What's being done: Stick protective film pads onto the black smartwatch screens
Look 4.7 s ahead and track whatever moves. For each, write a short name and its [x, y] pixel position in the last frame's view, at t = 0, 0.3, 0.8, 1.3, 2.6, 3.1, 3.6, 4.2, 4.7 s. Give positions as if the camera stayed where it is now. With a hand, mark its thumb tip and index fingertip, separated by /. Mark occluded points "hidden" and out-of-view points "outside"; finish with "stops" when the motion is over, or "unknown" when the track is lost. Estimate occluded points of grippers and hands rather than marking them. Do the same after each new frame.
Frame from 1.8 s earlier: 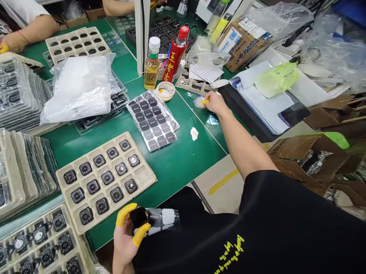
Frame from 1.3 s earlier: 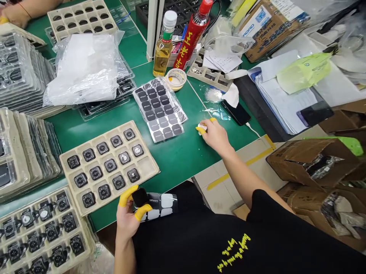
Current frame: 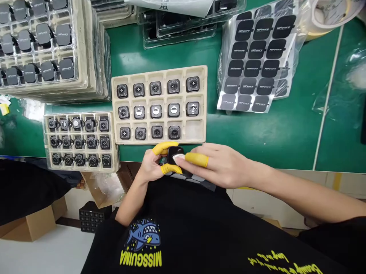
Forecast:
black smartwatch: [175, 155] [174, 155] [171, 151] [166, 147] [164, 154] [166, 155] [168, 154] [169, 156] [163, 151]
small white wiping cloth: [179, 158] [173, 149] [172, 142] [172, 138] [170, 142] [165, 162] [164, 162] [163, 147] [170, 141]
clear backing strip of film pads: [197, 180] [198, 176] [197, 170] [189, 164] [189, 165] [188, 173] [188, 179] [189, 175] [182, 167]
left hand: [181, 176]/[178, 146] [181, 174]/[177, 144] [177, 171]/[172, 140] [172, 164]/[164, 136] [170, 178]/[161, 140] [170, 179]/[167, 145] [174, 176]/[170, 145] [174, 177]/[171, 143] [169, 171]/[162, 140]
right hand: [191, 165]/[174, 162] [185, 159]/[171, 154] [184, 151]/[165, 151] [183, 144]/[166, 143] [190, 143]/[168, 148] [174, 167]/[163, 167] [174, 164]/[163, 166] [175, 151]/[160, 154] [183, 145]/[166, 147]

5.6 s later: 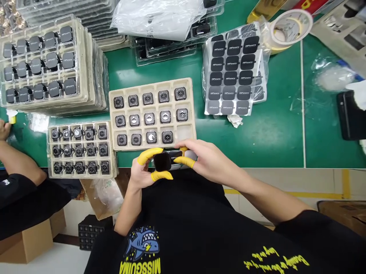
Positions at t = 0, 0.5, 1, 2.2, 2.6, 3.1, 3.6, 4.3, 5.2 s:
black smartwatch: [162, 161] [164, 163] [165, 166] [165, 161] [166, 163] [166, 163] [167, 160] [174, 143] [184, 133]
clear backing strip of film pads: [184, 158] [180, 162] [180, 165] [184, 172] [184, 173] [183, 172] [179, 175] [174, 167] [166, 171]
black protective film pad: [175, 156] [173, 155] [172, 156] [162, 161] [163, 163] [163, 163] [167, 159] [174, 143] [184, 133]
left hand: [172, 182]/[160, 150] [174, 182]/[162, 151] [176, 186]/[165, 155] [171, 184]/[167, 151] [169, 184]/[165, 151] [169, 183]/[165, 151] [171, 181]/[166, 151] [167, 173]/[155, 141] [157, 159]/[152, 144]
right hand: [179, 156]/[172, 149] [178, 155]/[174, 154] [176, 158]/[169, 157] [163, 158]/[168, 162] [162, 158]/[164, 161] [161, 157]/[164, 160] [158, 170]/[165, 157] [172, 140]/[175, 141] [163, 145]/[158, 140]

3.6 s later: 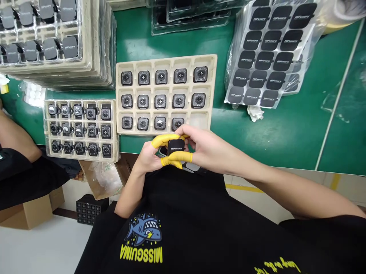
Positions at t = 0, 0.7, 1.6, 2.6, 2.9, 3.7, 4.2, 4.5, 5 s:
black smartwatch: [176, 148] [186, 130] [197, 122] stops
black smartwatch: [178, 123] [178, 123] [174, 127] [167, 146] [164, 147] [162, 147] [171, 147] [175, 149] [170, 153]
small white wiping cloth: [256, 113] [256, 113] [256, 113] [256, 113] [256, 113] [256, 113] [273, 119] [180, 154] [170, 159]
clear backing strip of film pads: [188, 165] [184, 156] [171, 160] [181, 173] [183, 170] [180, 166] [193, 168] [191, 172] [189, 182]
black protective film pad: [176, 147] [186, 130] [197, 122] stops
left hand: [178, 171]/[176, 139] [175, 161]/[165, 126] [163, 147]/[159, 129] [172, 156]/[163, 140] [171, 154]/[160, 137] [168, 155]/[156, 138] [177, 160]/[168, 137] [181, 162]/[179, 139] [174, 171]/[176, 144]
right hand: [167, 157]/[175, 145] [185, 126]/[188, 128] [171, 132]/[166, 125] [172, 147]/[167, 151] [347, 69]/[345, 70] [279, 104]/[274, 103] [270, 117]/[267, 118] [192, 159]/[184, 158] [177, 158]/[168, 158]

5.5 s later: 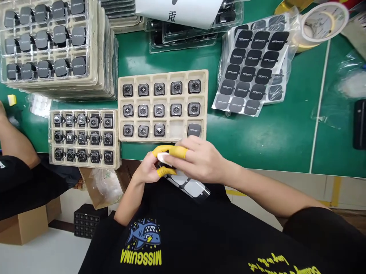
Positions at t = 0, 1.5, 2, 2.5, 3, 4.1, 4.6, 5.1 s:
black smartwatch: [166, 160] [159, 156] [164, 158] [155, 159] [164, 160] [162, 159] [152, 155] [166, 157]
small white wiping cloth: [164, 158] [179, 157] [162, 165] [182, 158] [160, 167] [163, 167] [218, 134] [181, 163]
clear backing strip of film pads: [189, 185] [181, 180] [181, 189] [177, 183] [178, 191] [176, 188] [176, 175] [184, 181]
left hand: [176, 175]/[175, 150] [165, 175]/[162, 145] [168, 176]/[170, 149] [159, 178]/[159, 147] [168, 180]/[170, 152] [165, 174]/[165, 147] [158, 170]/[152, 143] [172, 174]/[169, 145]
right hand: [171, 161]/[165, 160] [192, 154]/[172, 154] [172, 171]/[163, 170] [191, 159]/[176, 163] [171, 174]/[160, 172] [174, 172]/[158, 172] [229, 136]/[210, 130] [195, 164]/[174, 167]

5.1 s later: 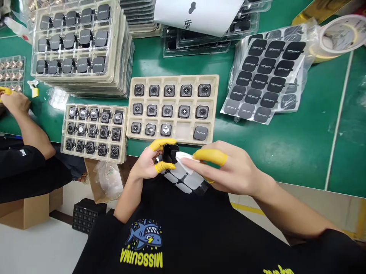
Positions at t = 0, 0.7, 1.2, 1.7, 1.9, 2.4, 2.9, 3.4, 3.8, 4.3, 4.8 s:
black smartwatch: [170, 154] [158, 149] [164, 151] [164, 160] [167, 158] [171, 162] [171, 157] [172, 152] [171, 155] stops
small white wiping cloth: [185, 160] [241, 133] [275, 135] stops
clear backing strip of film pads: [186, 179] [181, 167] [192, 163] [191, 160] [191, 160] [190, 163] [193, 158] [196, 159] [189, 167] stops
black protective film pad: hidden hidden hidden [176, 148] [176, 149] [180, 147] [182, 138] [185, 164] [171, 155] stops
left hand: [175, 171]/[175, 143] [162, 164]/[159, 139] [168, 169]/[163, 141] [167, 176]/[166, 149] [171, 175]/[169, 148] [174, 179]/[175, 150] [174, 174]/[173, 147] [175, 168]/[175, 141] [174, 174]/[174, 144] stops
right hand: [199, 163]/[178, 162] [248, 138]/[236, 130] [247, 148]/[258, 125] [187, 150]/[190, 154] [185, 151]/[187, 155] [181, 141]/[183, 146] [185, 132]/[186, 137] [193, 165]/[196, 170] [179, 151]/[178, 155] [175, 151]/[176, 156] [175, 151]/[176, 157]

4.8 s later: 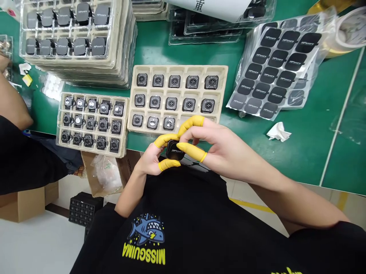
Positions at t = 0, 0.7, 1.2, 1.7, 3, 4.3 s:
black smartwatch: [174, 150] [174, 150] [174, 150] [175, 150] [167, 150] [185, 125]
clear backing strip of film pads: [193, 164] [191, 163] [189, 161] [190, 156] [190, 171] [172, 160]
black protective film pad: [176, 150] [175, 150] [174, 150] [175, 150] [167, 150] [185, 125]
left hand: [176, 170]/[177, 138] [176, 169]/[176, 137] [176, 169]/[175, 137] [175, 169]/[176, 139] [168, 165]/[169, 141] [155, 159]/[153, 138]
right hand: [181, 144]/[182, 150] [179, 145]/[180, 151] [179, 145]/[179, 150] [170, 160]/[174, 140] [173, 165]/[163, 142] [187, 121]/[184, 122]

